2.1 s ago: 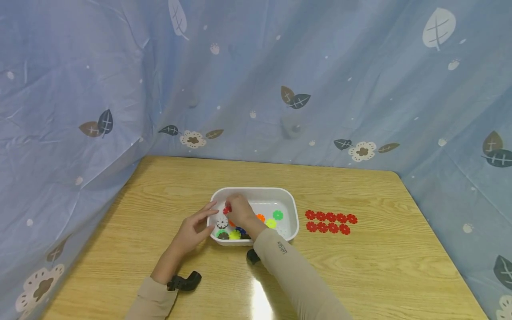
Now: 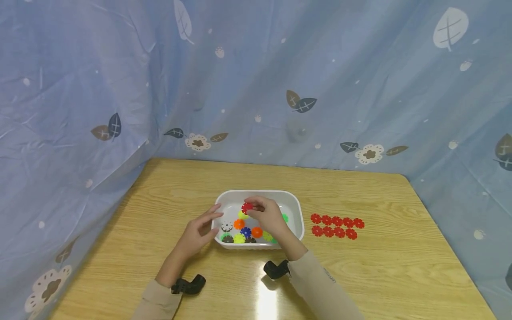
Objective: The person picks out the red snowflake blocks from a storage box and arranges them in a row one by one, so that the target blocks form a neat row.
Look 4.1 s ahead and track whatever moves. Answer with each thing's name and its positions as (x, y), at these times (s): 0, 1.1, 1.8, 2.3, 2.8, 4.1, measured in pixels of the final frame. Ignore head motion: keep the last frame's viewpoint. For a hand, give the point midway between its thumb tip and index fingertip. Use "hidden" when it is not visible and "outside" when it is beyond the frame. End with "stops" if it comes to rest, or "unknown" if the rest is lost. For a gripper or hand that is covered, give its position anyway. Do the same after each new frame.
red snowflake block: (247, 208) (293, 211) (332, 215) (354, 224) (363, 229) (361, 234)
right hand: (246, 207) (295, 211) (335, 214) (356, 223) (367, 228) (369, 234)

